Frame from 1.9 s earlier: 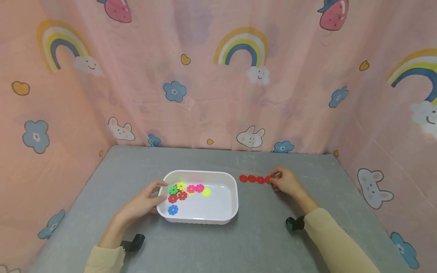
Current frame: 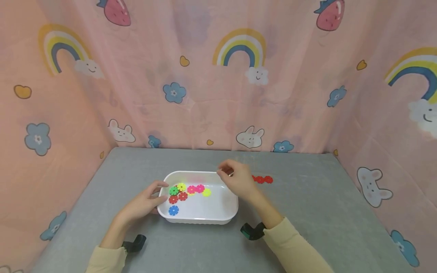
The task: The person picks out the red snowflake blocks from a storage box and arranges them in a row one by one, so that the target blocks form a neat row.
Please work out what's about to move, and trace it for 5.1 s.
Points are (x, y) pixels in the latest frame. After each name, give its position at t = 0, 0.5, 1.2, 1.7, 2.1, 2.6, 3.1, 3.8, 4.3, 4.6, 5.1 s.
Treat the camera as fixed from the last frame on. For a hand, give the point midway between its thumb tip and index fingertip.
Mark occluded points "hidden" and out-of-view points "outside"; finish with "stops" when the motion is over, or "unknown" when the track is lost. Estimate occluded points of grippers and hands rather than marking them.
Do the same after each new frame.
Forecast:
red snowflake block: (183, 196) (183, 196) (183, 196) (182, 195) (182, 195) (183, 201) (188, 202) (203, 192) (222, 186) (238, 183) (261, 179)
right hand: (224, 171) (206, 180) (191, 186) (189, 195) (190, 196) (191, 201) (196, 202) (210, 192) (229, 185) (245, 181) (268, 178)

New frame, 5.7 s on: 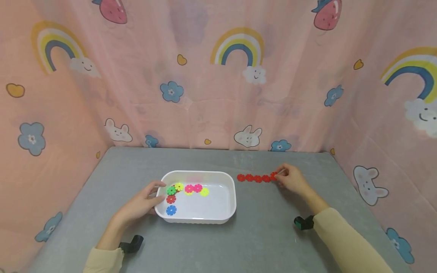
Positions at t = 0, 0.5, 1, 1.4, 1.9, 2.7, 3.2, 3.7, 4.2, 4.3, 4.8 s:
right hand: (281, 174) (281, 176) (279, 169) (268, 168) (244, 168) (203, 181) (185, 192) (176, 200) stops

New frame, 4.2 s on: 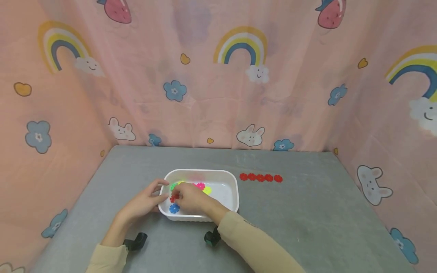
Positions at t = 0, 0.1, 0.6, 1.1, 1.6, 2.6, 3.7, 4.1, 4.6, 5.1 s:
red snowflake block: (173, 198) (174, 198) (174, 199) (176, 201) (179, 200) (197, 195) (235, 182) (253, 174) (270, 169) (283, 172)
right hand: (180, 200) (179, 200) (181, 201) (182, 201) (186, 200) (204, 193) (242, 181) (259, 172) (277, 168) (289, 169)

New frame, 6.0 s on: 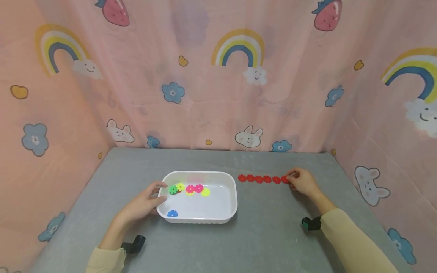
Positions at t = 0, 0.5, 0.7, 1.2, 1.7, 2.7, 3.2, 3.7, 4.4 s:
green snowflake block: (173, 190) (173, 190) (173, 190) (173, 190) (173, 190) (173, 190) (173, 190) (171, 195) (171, 204)
right hand: (292, 176) (286, 168) (276, 167) (251, 169) (226, 174) (186, 183) (181, 186) (182, 189) (184, 193)

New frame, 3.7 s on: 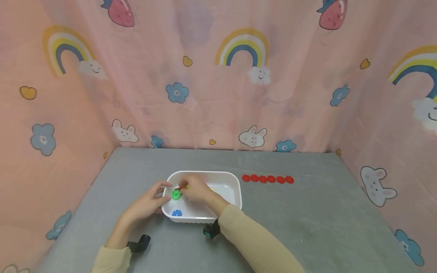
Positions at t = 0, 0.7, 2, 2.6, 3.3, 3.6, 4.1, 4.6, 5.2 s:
red snowflake block: hidden (182, 190) (186, 195) (195, 197) (212, 194) (220, 194) (239, 187) (259, 176) (280, 170)
green snowflake block: (176, 195) (176, 205) stops
yellow snowflake block: (186, 187) hidden hidden (196, 194) stops
dark grey snowflake block: hidden (177, 193) (182, 200) stops
right hand: (187, 189) (188, 193) (193, 196) (203, 195) (220, 193) (228, 193) (247, 187) (267, 176) (288, 169)

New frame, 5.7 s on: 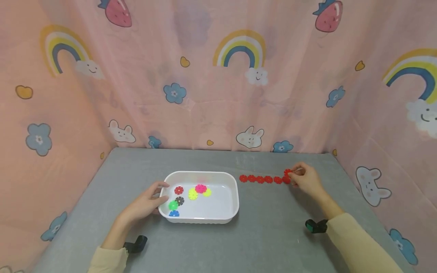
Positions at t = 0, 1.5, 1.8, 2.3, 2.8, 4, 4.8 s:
red snowflake block: (288, 174) (295, 182) stops
right hand: (295, 172) (292, 166) (284, 166) (269, 168) (251, 171) (211, 178) (191, 184)

